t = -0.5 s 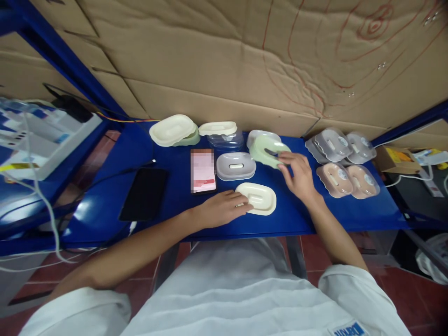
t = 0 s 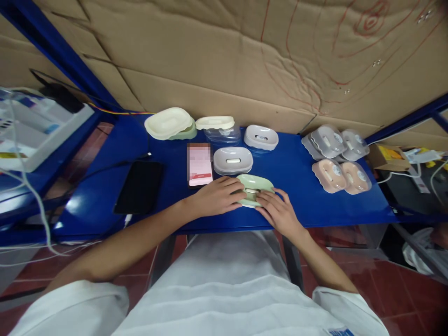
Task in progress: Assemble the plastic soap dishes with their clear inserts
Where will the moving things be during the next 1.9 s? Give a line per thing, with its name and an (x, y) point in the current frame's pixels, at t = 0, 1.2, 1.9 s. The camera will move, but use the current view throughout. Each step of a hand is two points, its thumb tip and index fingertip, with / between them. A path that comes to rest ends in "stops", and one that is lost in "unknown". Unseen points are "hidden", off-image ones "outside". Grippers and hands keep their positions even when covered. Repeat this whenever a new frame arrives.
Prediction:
right hand: (257, 208)/(254, 202) (233, 136)/(228, 125) (249, 140)/(243, 131)

